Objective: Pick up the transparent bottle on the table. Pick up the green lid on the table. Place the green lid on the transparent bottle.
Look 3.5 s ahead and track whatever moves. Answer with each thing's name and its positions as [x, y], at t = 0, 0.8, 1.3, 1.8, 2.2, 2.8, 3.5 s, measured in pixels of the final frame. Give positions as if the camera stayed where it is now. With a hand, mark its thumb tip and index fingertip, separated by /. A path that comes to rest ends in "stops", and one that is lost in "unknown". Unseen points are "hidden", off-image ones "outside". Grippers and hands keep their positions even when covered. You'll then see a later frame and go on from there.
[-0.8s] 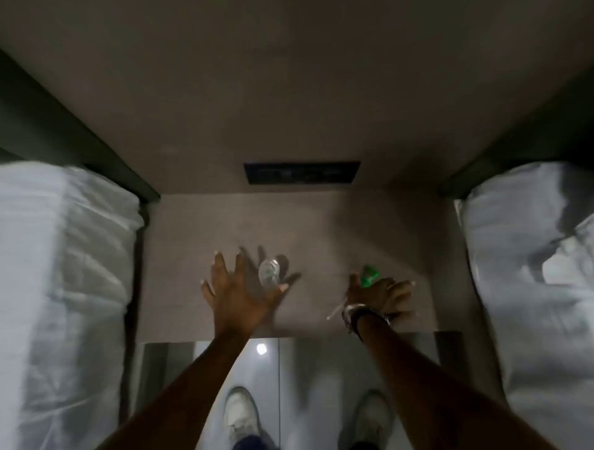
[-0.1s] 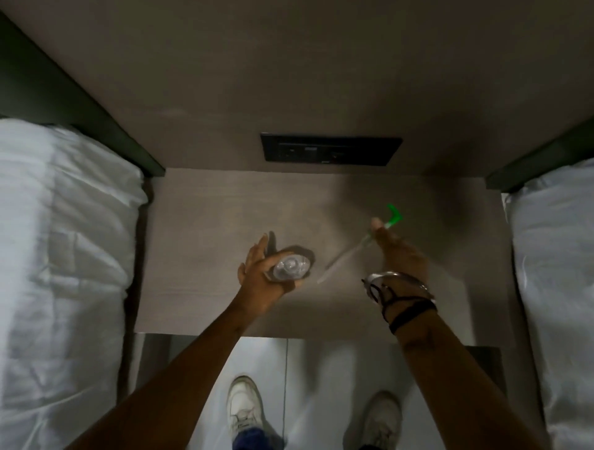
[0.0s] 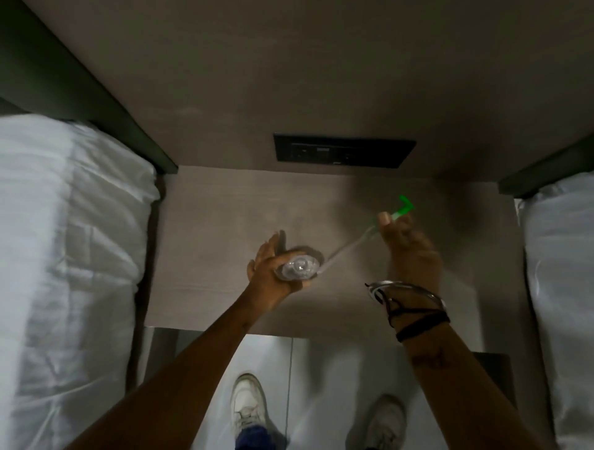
green pump lid with tube: [402, 209] [301, 268] [302, 261] [304, 262] [304, 266] [301, 263] [296, 256]
left hand: [310, 285]/[301, 246] [308, 282]/[305, 255] [301, 280]/[300, 250] [303, 280]/[300, 251] [301, 276]/[301, 249] [302, 277]/[295, 263] [299, 282]/[296, 256]
right hand: [382, 218]/[386, 214] [296, 279]/[305, 262] [276, 281]/[305, 241] [278, 275]/[302, 245] [277, 277]/[303, 245] [283, 279]/[308, 256] [296, 264]/[298, 253]

